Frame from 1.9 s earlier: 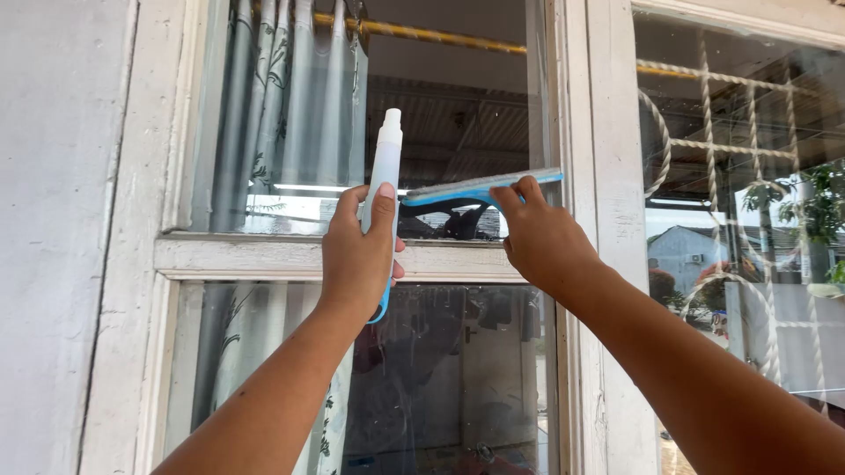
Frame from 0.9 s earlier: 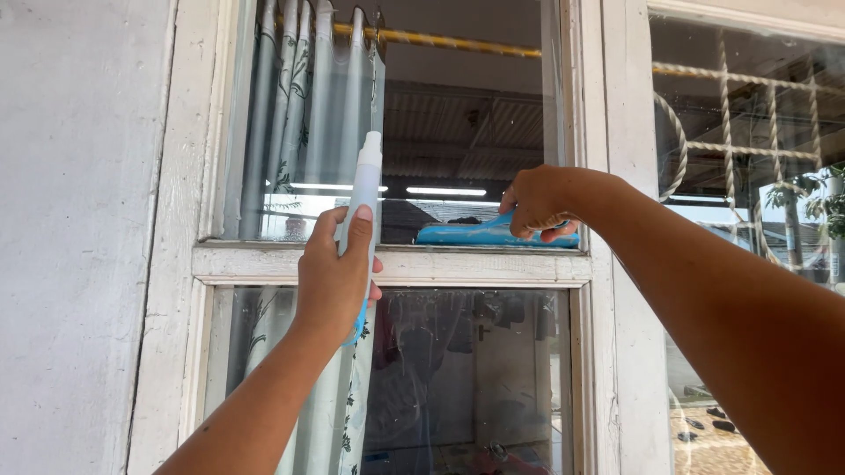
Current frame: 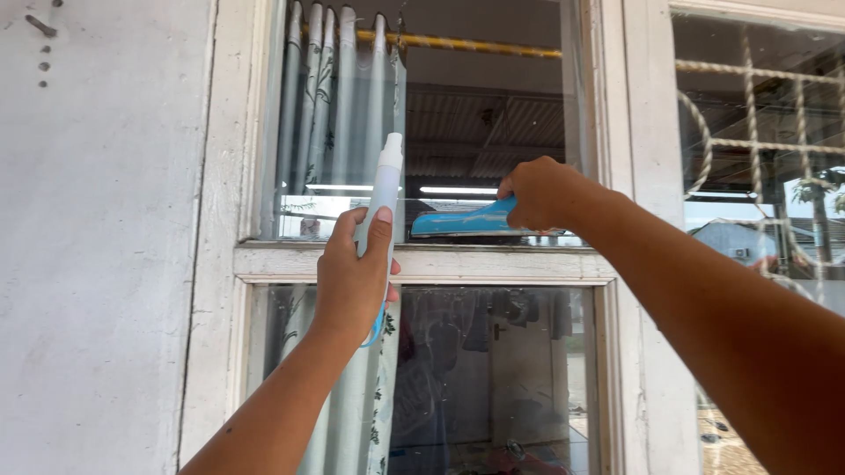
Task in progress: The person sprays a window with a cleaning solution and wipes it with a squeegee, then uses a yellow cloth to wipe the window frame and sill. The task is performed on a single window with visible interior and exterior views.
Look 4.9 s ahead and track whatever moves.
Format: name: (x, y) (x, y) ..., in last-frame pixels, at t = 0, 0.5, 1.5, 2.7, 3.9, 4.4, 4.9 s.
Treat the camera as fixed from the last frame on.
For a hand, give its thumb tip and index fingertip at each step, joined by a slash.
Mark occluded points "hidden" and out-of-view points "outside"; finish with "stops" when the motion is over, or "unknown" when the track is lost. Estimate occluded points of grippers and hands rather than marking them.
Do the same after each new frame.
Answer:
white spray bottle with blue base: (380, 237) (325, 254) (265, 261) (213, 276) (314, 374) (374, 434) (414, 450)
blue squeegee: (488, 218) (482, 229) (423, 223) (363, 221) (491, 314) (532, 367) (501, 373)
left hand: (384, 214)/(371, 220) (328, 226)/(318, 234) (264, 235)/(262, 244) (210, 247)/(214, 256) (316, 356)/(316, 352) (393, 414)/(390, 408) (424, 416)/(432, 433)
right hand: (518, 223)/(506, 208) (505, 235)/(497, 221) (440, 215)/(434, 209) (385, 215)/(387, 217) (524, 335)/(516, 300) (554, 422)/(563, 358) (502, 407)/(510, 383)

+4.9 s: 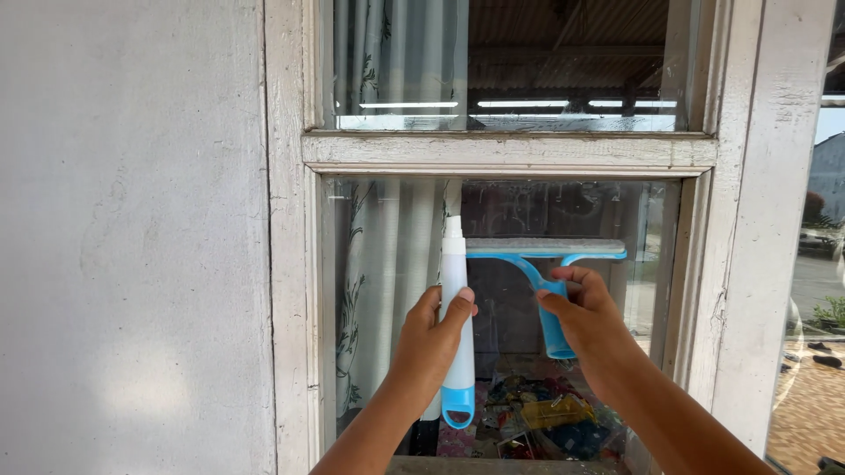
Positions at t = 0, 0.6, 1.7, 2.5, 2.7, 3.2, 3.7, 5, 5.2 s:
white spray bottle with blue base: (457, 321) (510, 310) (514, 312) (605, 320) (619, 316) (634, 328) (636, 320) (553, 327) (530, 331)
blue squeegee: (547, 265) (516, 272) (488, 265) (430, 277) (427, 280) (429, 278) (434, 294) (447, 292) (454, 290)
left hand: (467, 293)/(474, 310) (513, 270)/(530, 288) (485, 260)/(520, 281) (413, 296)/(394, 277) (408, 299)/(389, 282) (410, 297)/(393, 280) (426, 317)/(439, 303) (515, 308)/(508, 319) (532, 318)/(516, 326)
right hand: (544, 294)/(554, 275) (531, 300)/(532, 281) (505, 329)/(525, 302) (591, 291)/(589, 276) (598, 255)/(594, 267) (676, 223)/(638, 284) (693, 239)/(653, 272) (543, 236)/(529, 271) (519, 237)/(514, 274)

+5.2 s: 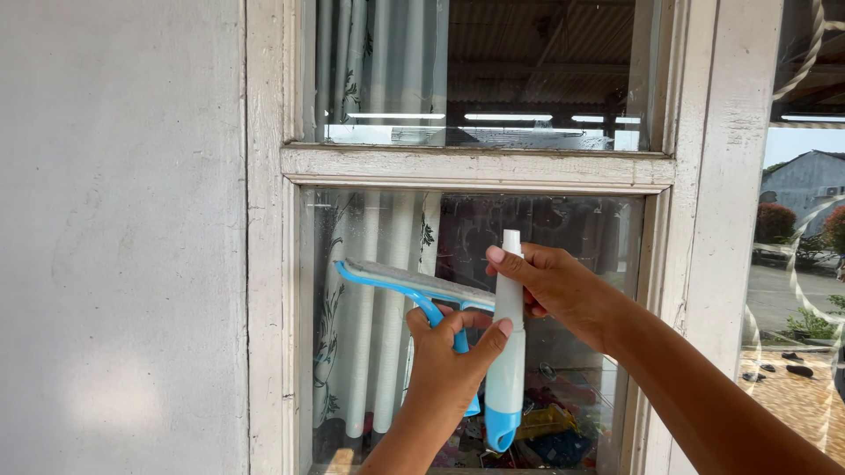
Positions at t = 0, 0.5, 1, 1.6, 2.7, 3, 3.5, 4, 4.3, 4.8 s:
white spray bottle with blue base: (507, 340) (484, 337) (493, 330) (454, 317) (398, 369) (397, 372) (427, 357) (462, 359) (494, 381) (496, 373)
blue squeegee: (433, 301) (431, 292) (456, 277) (554, 265) (583, 330) (573, 337) (577, 345) (591, 361) (608, 360) (601, 377)
left hand: (508, 328)/(494, 336) (493, 313)/(488, 327) (491, 290)/(494, 291) (456, 295)/(459, 322) (409, 271)/(410, 346) (401, 272)/(402, 336) (439, 266)/(438, 328) (480, 260)/(477, 323) (515, 315)/(496, 308) (519, 294)/(513, 300)
right hand: (495, 248)/(491, 284) (515, 252)/(504, 293) (497, 303)/(494, 320) (593, 259)/(579, 274) (603, 317)/(597, 332) (596, 324)/(589, 336) (602, 333)/(595, 348) (603, 364)/(614, 361) (596, 383)/(603, 362) (588, 386)/(598, 385)

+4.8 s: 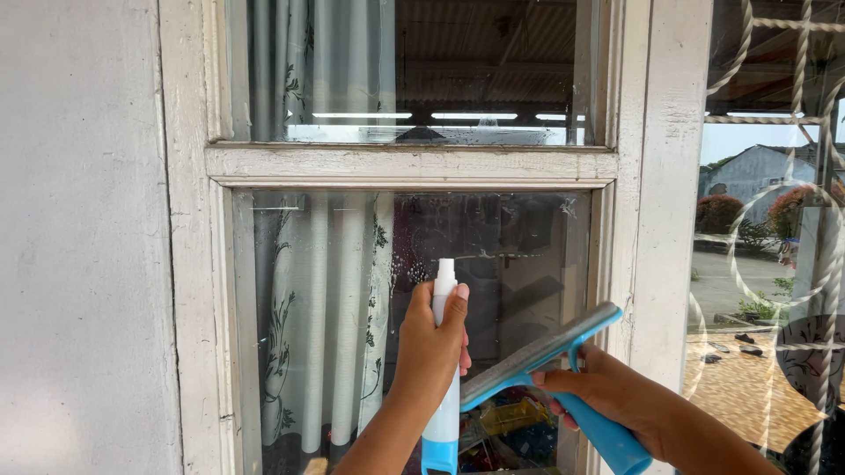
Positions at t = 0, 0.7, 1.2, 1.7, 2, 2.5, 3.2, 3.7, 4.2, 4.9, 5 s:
white spray bottle with blue base: (444, 372) (436, 363) (422, 345) (416, 341) (393, 357) (356, 374) (332, 391) (329, 395) (269, 405) (409, 449) (426, 449)
blue squeegee: (549, 368) (576, 321) (583, 328) (584, 324) (576, 321) (538, 288) (517, 265) (521, 264) (512, 268) (543, 277) (554, 280)
left hand: (464, 291)/(460, 297) (451, 253)/(448, 328) (441, 238)/(446, 309) (425, 243)/(437, 301) (406, 260)/(417, 318) (359, 270)/(373, 322) (339, 288)/(355, 324) (328, 292)/(352, 331) (272, 296)/(277, 321) (414, 355)/(420, 404) (433, 362)/(437, 404)
right hand: (536, 377)/(548, 375) (555, 375)/(575, 321) (568, 381)/(587, 334) (568, 369)/(585, 338) (559, 369)/(575, 328) (529, 330)/(548, 288) (499, 303)/(530, 259) (508, 300)/(534, 253) (506, 306)/(526, 260) (538, 314)/(555, 265) (552, 321)/(568, 271)

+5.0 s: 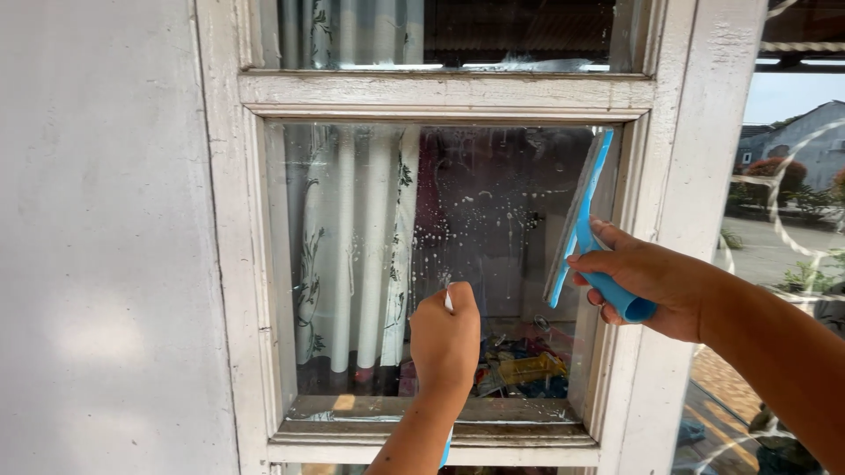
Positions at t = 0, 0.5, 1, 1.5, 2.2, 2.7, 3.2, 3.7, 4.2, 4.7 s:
white spray bottle with blue base: (448, 372) (485, 375) (479, 368) (488, 378) (451, 350) (402, 308) (364, 286) (349, 272) (346, 273) (353, 261)
blue squeegee: (582, 227) (602, 245) (589, 253) (584, 258) (567, 237) (529, 211) (533, 165) (512, 212) (545, 209) (539, 214)
left hand: (458, 297)/(459, 334) (493, 302)/(498, 338) (497, 332)/(488, 321) (507, 341)/(492, 297) (469, 292)/(464, 267) (416, 245)/(400, 235) (381, 240)/(373, 238) (364, 225)/(362, 238) (361, 231)/(357, 238) (370, 215)/(372, 217)
right hand: (576, 265)/(597, 221) (596, 279)/(612, 239) (584, 284)/(596, 246) (583, 290)/(592, 256) (575, 276)/(576, 239) (547, 272)/(556, 244) (529, 217)/(528, 191) (509, 263)/(506, 233) (547, 258)/(542, 231) (541, 262)/(535, 238)

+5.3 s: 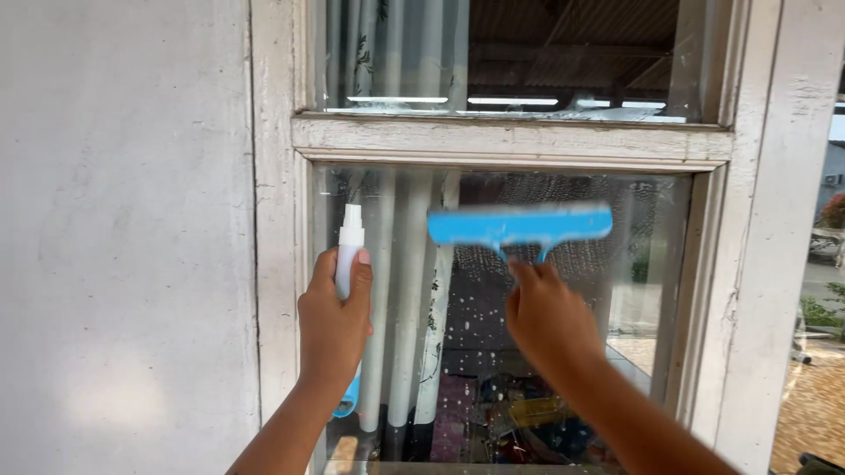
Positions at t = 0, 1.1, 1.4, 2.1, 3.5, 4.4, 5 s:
white spray bottle with blue base: (349, 310) (252, 322) (252, 330) (267, 373) (374, 386) (453, 381) (452, 401)
blue squeegee: (522, 235) (404, 213) (406, 278) (411, 397) (525, 311) (577, 338) (574, 331)
left hand: (363, 259)/(362, 264) (272, 270)/(281, 274) (268, 281)/(279, 281) (284, 331)/(289, 327) (389, 346)/(387, 342) (469, 344)/(459, 338) (472, 367)/(457, 355)
right hand: (523, 295)/(511, 272) (391, 263)/(397, 241) (393, 342)/(396, 306) outside/(400, 429) (520, 380)/(513, 343) (577, 409)/(566, 372) (574, 404)/(566, 358)

